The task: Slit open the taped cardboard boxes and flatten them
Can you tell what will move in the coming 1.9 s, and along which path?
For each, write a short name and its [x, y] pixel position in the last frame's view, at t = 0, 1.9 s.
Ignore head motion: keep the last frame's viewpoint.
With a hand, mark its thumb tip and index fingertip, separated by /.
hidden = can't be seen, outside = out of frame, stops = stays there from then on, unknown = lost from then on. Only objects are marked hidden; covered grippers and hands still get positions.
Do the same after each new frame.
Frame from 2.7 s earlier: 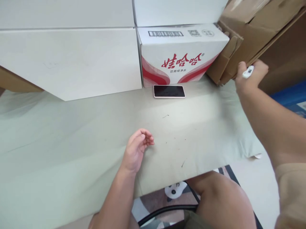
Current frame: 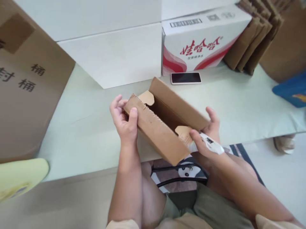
white utility knife: [208, 142] [230, 131]
small taped brown cardboard box: [164, 121] [176, 147]
right hand: [190, 134]/[197, 113] [213, 127]/[187, 128]

